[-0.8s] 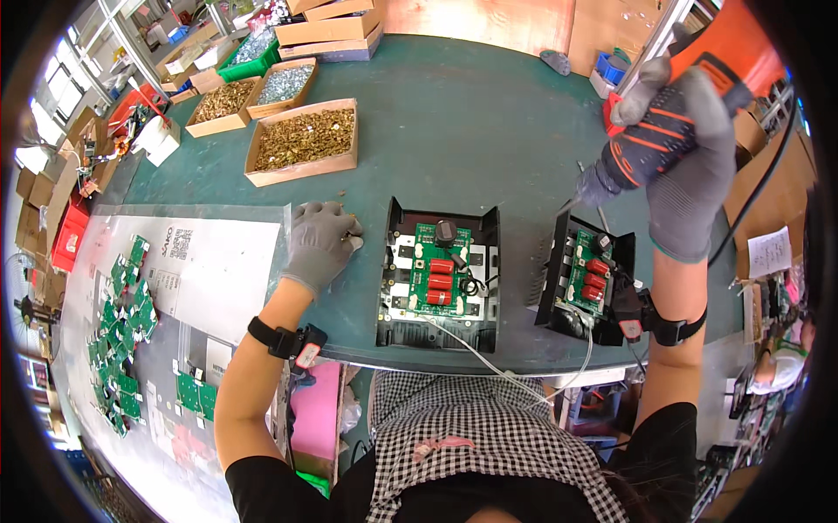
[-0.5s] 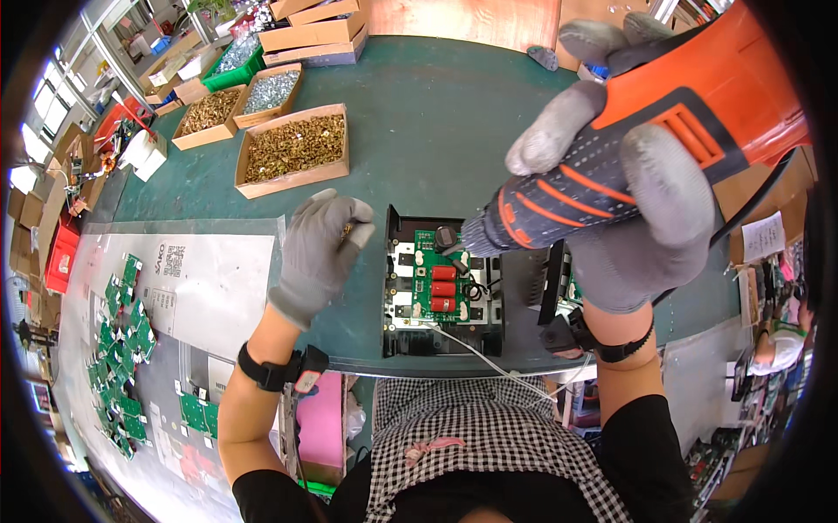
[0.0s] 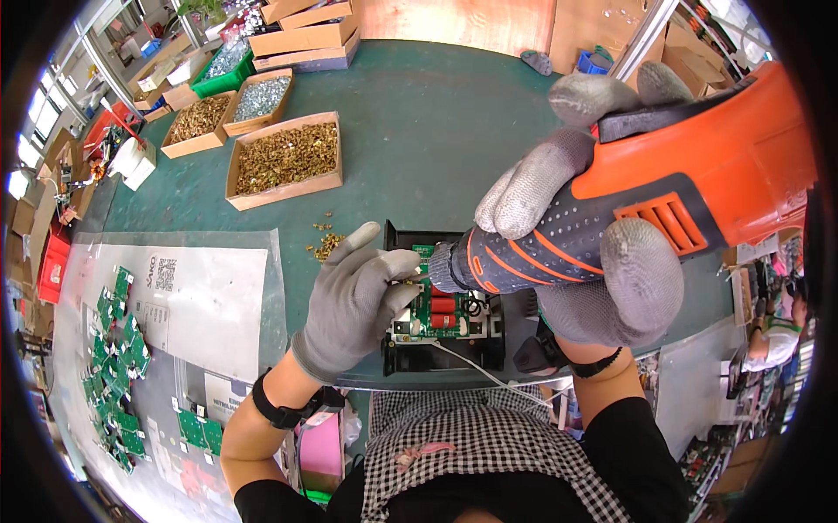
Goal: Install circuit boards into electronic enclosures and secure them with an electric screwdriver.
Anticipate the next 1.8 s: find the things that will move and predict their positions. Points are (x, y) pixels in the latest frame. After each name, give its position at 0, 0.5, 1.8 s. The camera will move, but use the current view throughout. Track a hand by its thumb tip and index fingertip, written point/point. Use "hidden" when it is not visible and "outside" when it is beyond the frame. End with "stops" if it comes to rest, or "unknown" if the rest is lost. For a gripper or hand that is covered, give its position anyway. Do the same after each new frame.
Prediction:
orange and black electric screwdriver: (635, 203) (642, 190) (485, 150)
left hand: (416, 287)/(415, 260) (424, 285)/(422, 260) (442, 227)/(455, 207)
right hand: (586, 199)/(508, 176) (568, 230)/(523, 164) (420, 181)/(447, 95)

